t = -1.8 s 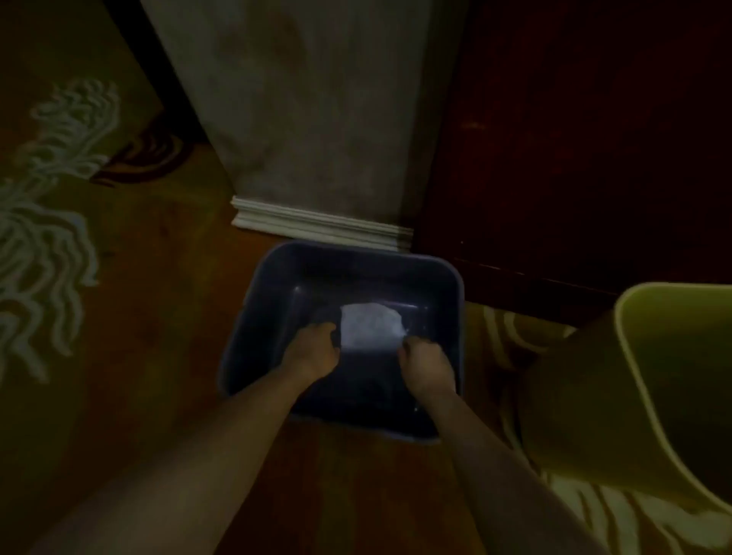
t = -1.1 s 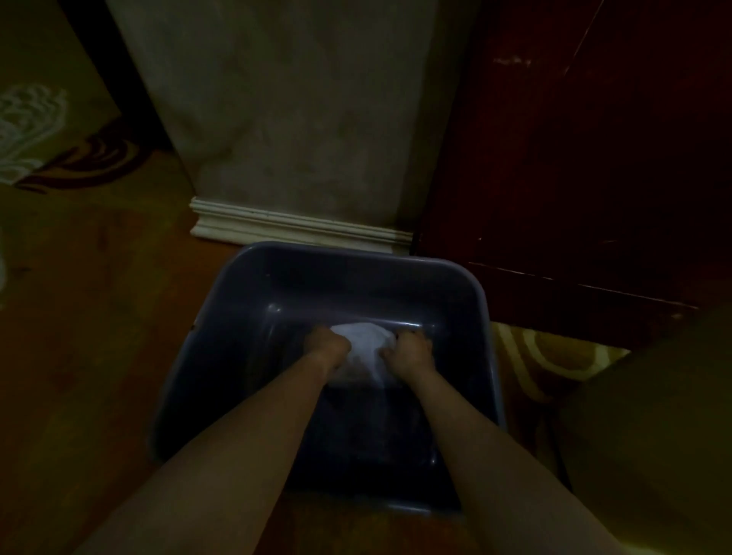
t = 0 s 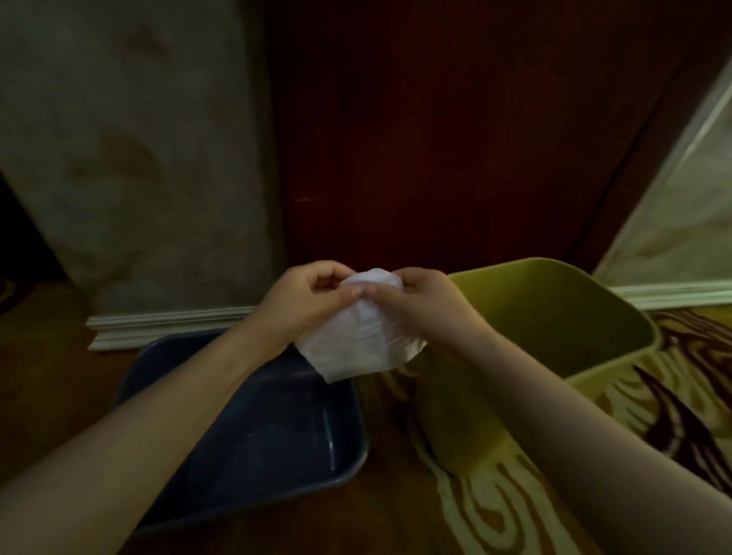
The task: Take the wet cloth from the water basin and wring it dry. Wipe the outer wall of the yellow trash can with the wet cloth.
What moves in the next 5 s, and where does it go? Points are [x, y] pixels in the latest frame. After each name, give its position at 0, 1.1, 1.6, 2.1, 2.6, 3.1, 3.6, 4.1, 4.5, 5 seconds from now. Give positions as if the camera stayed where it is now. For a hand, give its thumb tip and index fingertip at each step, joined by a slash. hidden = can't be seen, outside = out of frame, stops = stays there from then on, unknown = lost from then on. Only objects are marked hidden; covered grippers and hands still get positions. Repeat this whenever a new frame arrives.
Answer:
white wet cloth: [359, 332] [697, 464] [586, 349] [602, 394] [626, 454] [570, 367] [624, 479] [639, 539] [688, 440] [577, 342]
yellow plastic trash can: [532, 349] [483, 353] [505, 401] [482, 391] [483, 390] [475, 385] [472, 382] [478, 386] [466, 359] [441, 375]
left hand: [370, 287]/[371, 285] [572, 339]/[562, 353] [530, 329]/[537, 336] [522, 321]/[513, 322] [522, 319]/[514, 321] [507, 318]/[499, 321] [505, 318]/[497, 317] [508, 318]/[499, 317] [484, 310]/[494, 320] [447, 367]/[451, 346]
right hand: [361, 283]/[369, 287] outside/[717, 440] [557, 331]/[547, 308] [567, 386]/[581, 364] [629, 456]/[641, 448] [569, 389]/[570, 360] [594, 492]/[606, 466] [663, 534]/[630, 529] [728, 447]/[681, 434] [569, 355]/[567, 336]

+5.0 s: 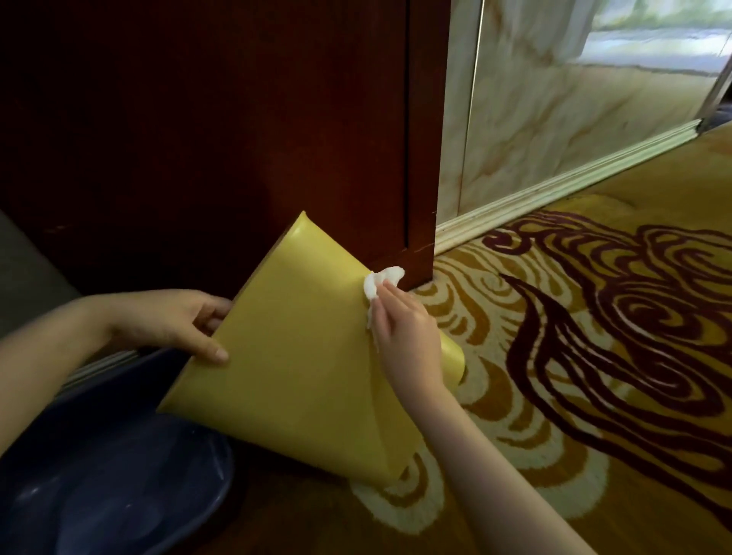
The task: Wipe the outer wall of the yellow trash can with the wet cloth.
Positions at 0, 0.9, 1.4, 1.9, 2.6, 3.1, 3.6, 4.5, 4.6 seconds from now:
white wet cloth: [382, 285] [474, 366] [344, 243] [446, 314] [463, 320] [441, 278] [373, 267] [444, 310] [352, 301]
yellow plastic trash can: [309, 357] [337, 338] [345, 337] [329, 333] stops
left hand: [229, 366]/[259, 335] [296, 226]/[309, 251] [300, 270]/[317, 280] [277, 250]/[275, 253] [258, 254]/[268, 262] [261, 254]/[271, 261] [265, 254]/[276, 261] [270, 248]/[278, 256] [276, 241]/[284, 251]
right hand: [375, 301]/[375, 282] [482, 366]/[465, 387] [326, 265]/[331, 239] [433, 319]/[439, 304] [456, 321]/[483, 297] [457, 276]/[453, 252] [354, 291]/[355, 269] [450, 308]/[460, 287] [352, 309]/[358, 279]

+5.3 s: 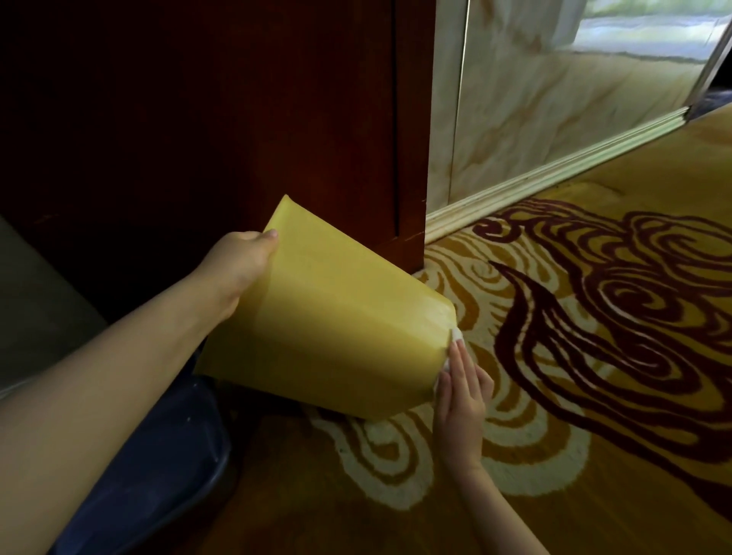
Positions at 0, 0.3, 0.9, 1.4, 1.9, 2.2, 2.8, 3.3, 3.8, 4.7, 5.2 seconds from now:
white wet cloth: [453, 343] [478, 362] [327, 284] [348, 312] [430, 353] [293, 256] [419, 338] [446, 347] [436, 361] [371, 325] [427, 336]
yellow plastic trash can: [324, 315] [333, 315] [305, 350] [307, 355] [315, 342] [311, 346] [311, 347] [307, 348] [304, 348] stops
left hand: [276, 229]/[275, 233] [262, 239]/[282, 247] [250, 297]/[262, 277] [272, 253]/[279, 278] [272, 266]/[282, 290] [276, 273]/[286, 301] [266, 271]/[265, 308] [255, 273]/[258, 308] [252, 273]/[258, 310] [246, 278]/[262, 307] [247, 285]/[261, 313]
right hand: [443, 368]/[452, 342] [499, 357]/[505, 349] [328, 284]/[332, 259] [333, 333]/[335, 300] [438, 354]/[444, 339] [287, 271]/[287, 244] [417, 342]/[423, 332] [447, 339]/[450, 344] [440, 335]/[446, 337] [379, 349]/[374, 321] [436, 340]/[436, 326]

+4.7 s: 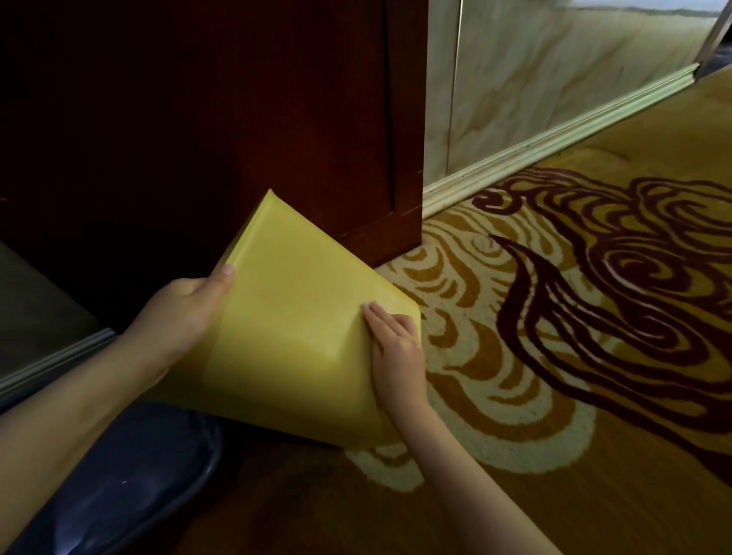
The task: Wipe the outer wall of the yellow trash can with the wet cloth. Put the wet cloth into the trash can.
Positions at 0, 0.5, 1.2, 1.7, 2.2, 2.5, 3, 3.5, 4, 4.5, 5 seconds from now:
white wet cloth: [367, 307] [427, 316] [385, 271] [394, 292] [464, 288] [446, 244] [347, 260] [494, 308] [482, 332] [484, 282] [433, 216]
yellow plastic trash can: [292, 332] [290, 334] [307, 339] [301, 347] [309, 345] [315, 311] [317, 326] [332, 328] [335, 332] [303, 302] [278, 306]
left hand: [226, 261]/[246, 292] [228, 268]/[246, 298] [288, 214]/[278, 216] [293, 217]/[303, 229] [286, 229]/[293, 223] [274, 248]/[302, 239] [287, 231]/[301, 283] [293, 232]/[291, 285] [277, 272]/[284, 323] [365, 243]/[351, 281] [421, 286]/[391, 302]
right hand: [377, 332]/[370, 302] [436, 320]/[436, 305] [393, 285]/[390, 265] [403, 293]/[399, 281] [468, 301]/[473, 284] [446, 255]/[451, 226] [340, 294]/[339, 255] [496, 323]/[503, 303] [495, 335]/[490, 321] [497, 286]/[498, 264] [437, 218]/[425, 193]

